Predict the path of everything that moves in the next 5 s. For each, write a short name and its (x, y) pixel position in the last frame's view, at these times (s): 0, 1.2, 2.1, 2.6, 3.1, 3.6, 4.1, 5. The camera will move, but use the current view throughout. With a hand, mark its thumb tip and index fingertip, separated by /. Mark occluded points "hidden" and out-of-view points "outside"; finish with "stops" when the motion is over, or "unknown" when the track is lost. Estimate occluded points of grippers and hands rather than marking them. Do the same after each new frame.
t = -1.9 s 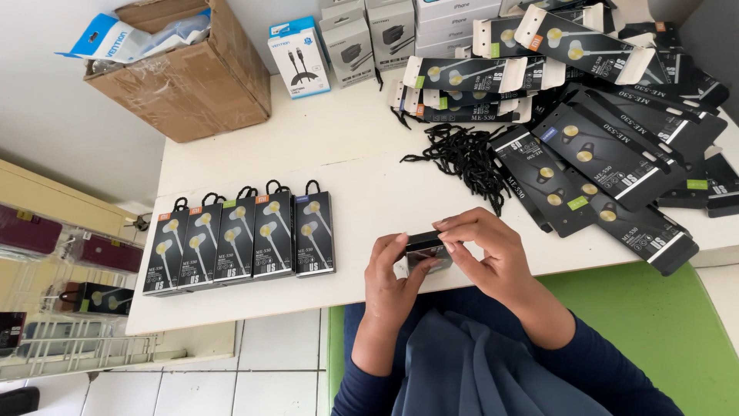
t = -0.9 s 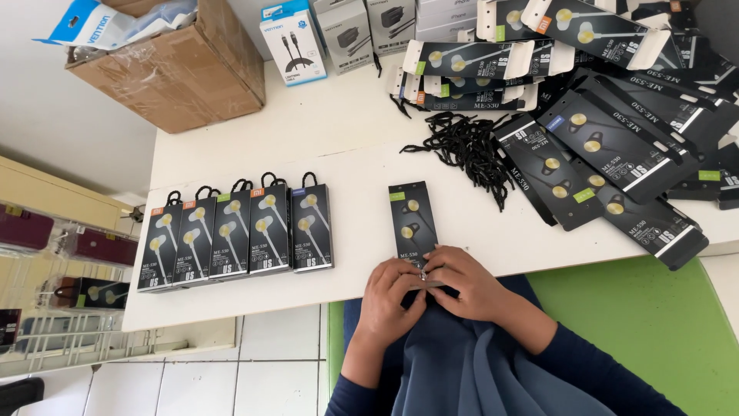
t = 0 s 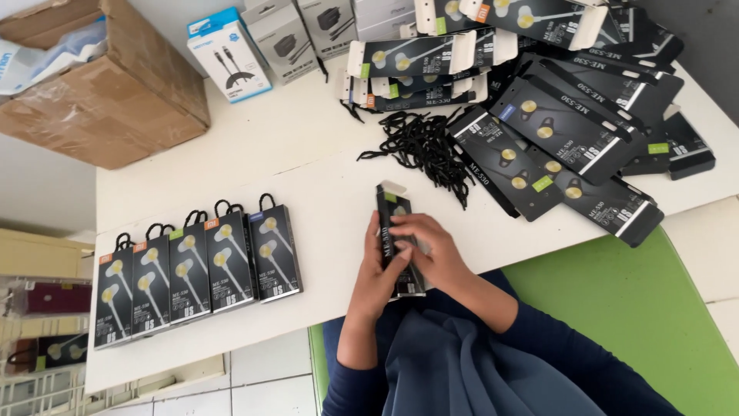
black earphone box with green label: (398, 240) (406, 246) (392, 253) (387, 276) (399, 305) (381, 281) (387, 276) (375, 284)
short black cord: hidden (458, 173) (449, 226) (421, 256) (413, 275) hidden hidden (386, 257)
left hand: (402, 250)/(371, 213) (452, 182)/(448, 173) (412, 270)/(387, 232) (407, 297)/(364, 255) (407, 330)/(360, 284) (404, 296)/(365, 270) (363, 279)/(362, 273) (405, 304)/(356, 275)
right hand: (402, 244)/(388, 230) (468, 175)/(462, 173) (455, 228)/(464, 226) (412, 265)/(416, 258) (400, 277)/(404, 276) (382, 330)/(382, 269) (394, 278)/(383, 270) (393, 263)/(391, 263)

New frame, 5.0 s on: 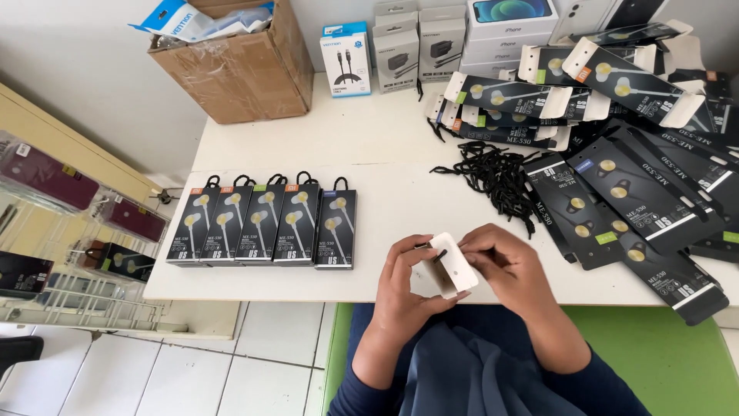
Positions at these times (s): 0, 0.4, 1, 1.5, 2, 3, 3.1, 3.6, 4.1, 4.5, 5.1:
black earphone box with green label: (441, 268) (432, 261) (448, 266) (452, 266) (448, 257) (445, 265) (448, 271) (440, 267) (457, 269) stops
short black cord: (458, 246) (464, 251) (469, 239) (472, 245) (470, 242) (458, 233) (460, 233) (452, 220) (463, 240) stops
left hand: (466, 291)/(432, 250) (455, 287)/(425, 256) (475, 287)/(453, 260) (477, 283)/(456, 259) (456, 269)/(450, 260) (474, 280)/(434, 250) (473, 284)/(432, 249) (478, 274)/(416, 260) (434, 269)/(438, 271) (443, 271)/(444, 254) (437, 269)/(442, 265)
right hand: (463, 254)/(462, 253) (480, 260)/(472, 249) (470, 252)/(490, 247) (473, 259)/(488, 261) (480, 268)/(468, 266) (484, 249)/(466, 250) (473, 254)/(473, 248) (475, 266)/(473, 250) (489, 264)/(485, 256) (482, 261)/(485, 253) (495, 264)/(484, 263)

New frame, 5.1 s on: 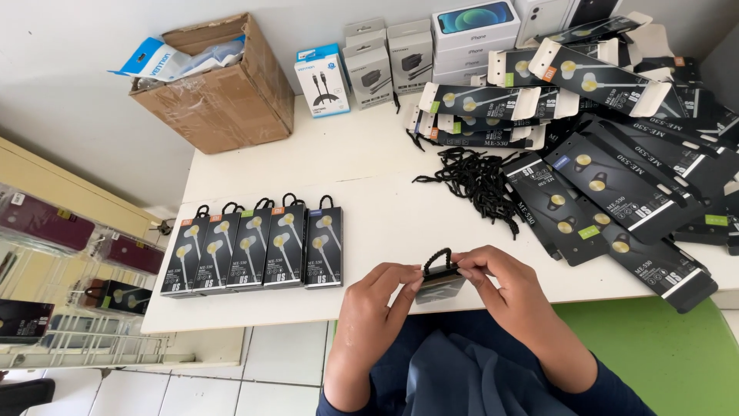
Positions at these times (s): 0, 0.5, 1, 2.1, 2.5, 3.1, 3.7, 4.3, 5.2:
black earphone box with green label: (439, 284) (436, 277) (423, 275) (425, 273) (425, 298) (433, 270) (433, 259) (433, 259) (421, 251)
short black cord: (441, 252) (438, 263) (430, 218) (434, 206) (452, 213) (439, 191) (428, 202) stops
left hand: (414, 282)/(419, 277) (423, 285)/(416, 273) (431, 255)/(406, 224) (441, 259)/(420, 220) (414, 283)/(432, 230) (404, 247)/(409, 224) (463, 303)/(423, 257) (467, 307)/(422, 258) (427, 296)/(412, 264)
right hand: (474, 271)/(464, 271) (457, 278)/(456, 267) (439, 226)/(438, 215) (441, 196)/(442, 196) (452, 218)/(462, 207) (447, 235)/(451, 214) (433, 272)/(442, 212) (416, 227)/(437, 205) (418, 257)/(429, 217)

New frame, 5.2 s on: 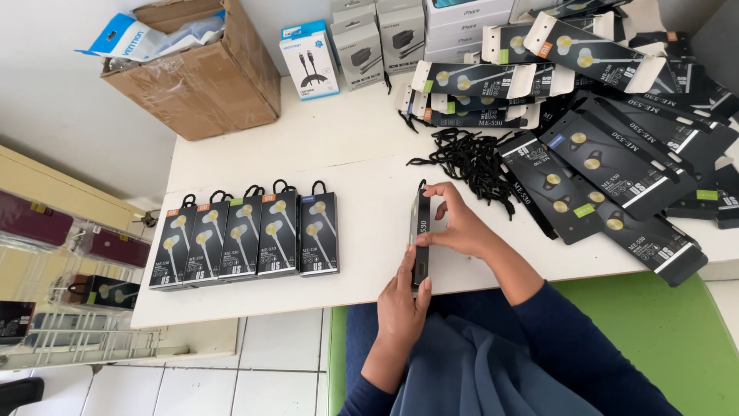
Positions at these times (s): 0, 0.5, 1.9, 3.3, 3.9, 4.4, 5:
black earphone box with green label: (420, 235) (410, 238) (320, 234) stops
black earphone box with green label: (548, 186) (548, 186) (548, 186) (548, 186) (549, 177) (457, 224) (424, 229)
short black cord: (423, 181) (416, 181) (313, 181) stops
left hand: (428, 280)/(411, 248) (409, 274)/(405, 248) (352, 274)/(336, 260) (483, 244)/(474, 203) (554, 217)/(540, 180) (445, 241)/(434, 214) (431, 248)/(408, 218)
right hand: (417, 241)/(427, 199) (414, 183)/(422, 180) (335, 209)/(337, 189) (491, 197)/(485, 191) (548, 198)/(548, 178) (471, 234)/(475, 202) (436, 229)/(435, 216)

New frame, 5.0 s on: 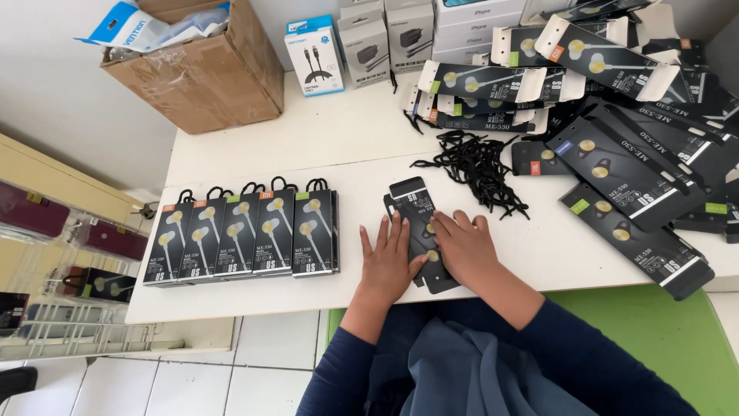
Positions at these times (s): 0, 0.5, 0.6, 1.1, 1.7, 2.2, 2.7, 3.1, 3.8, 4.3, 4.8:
black earphone box with green label: (423, 235) (425, 234) (425, 235) (430, 232) (413, 238) (417, 239) (413, 239) (413, 243) (423, 251) (416, 250) (416, 259)
left hand: (429, 254)/(407, 222) (431, 267)/(404, 223) (431, 268)/(404, 223) (440, 264)/(411, 220) (435, 270)/(407, 233) (430, 272)/(405, 235) (428, 271)/(402, 234) (417, 264)/(393, 224) (402, 259)/(390, 238) (403, 267)/(377, 233) (402, 271)/(390, 242)
right hand: (435, 235)/(434, 221) (424, 202)/(421, 191) (423, 209)/(423, 193) (441, 239)/(447, 219) (417, 257)/(407, 242) (427, 238)/(441, 225) (413, 209)/(432, 204) (426, 229)/(427, 221) (442, 249)/(452, 236) (437, 252)/(445, 214) (440, 262)/(441, 231)

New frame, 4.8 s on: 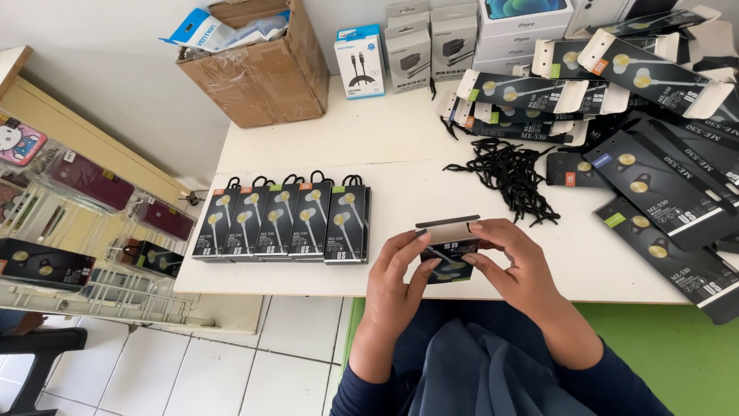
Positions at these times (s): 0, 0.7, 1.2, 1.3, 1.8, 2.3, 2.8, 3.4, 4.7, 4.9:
black earphone box with green label: (448, 250) (436, 247) (438, 243) (439, 243) (446, 262) (428, 236) (456, 260) (463, 252) (472, 294) (468, 282)
short black cord: hidden (529, 198) (532, 178) (549, 158) (464, 232) (477, 214) (473, 215) (486, 229) (477, 254) hidden
left hand: (433, 260)/(426, 230) (421, 258)/(406, 229) (424, 254)/(411, 226) (426, 254)/(413, 227) (427, 275)/(412, 238) (398, 257)/(354, 239) (440, 263)/(426, 239) (448, 257)/(441, 239) (476, 316)/(454, 252) (484, 314)/(455, 257)
right hand: (471, 257)/(474, 225) (529, 200)/(526, 188) (527, 178)/(524, 169) (549, 164)/(546, 152) (470, 256)/(461, 235) (467, 258)/(476, 238) (474, 250)/(474, 226) (485, 236)/(485, 230) (485, 261)/(480, 258) (486, 254)/(471, 257)

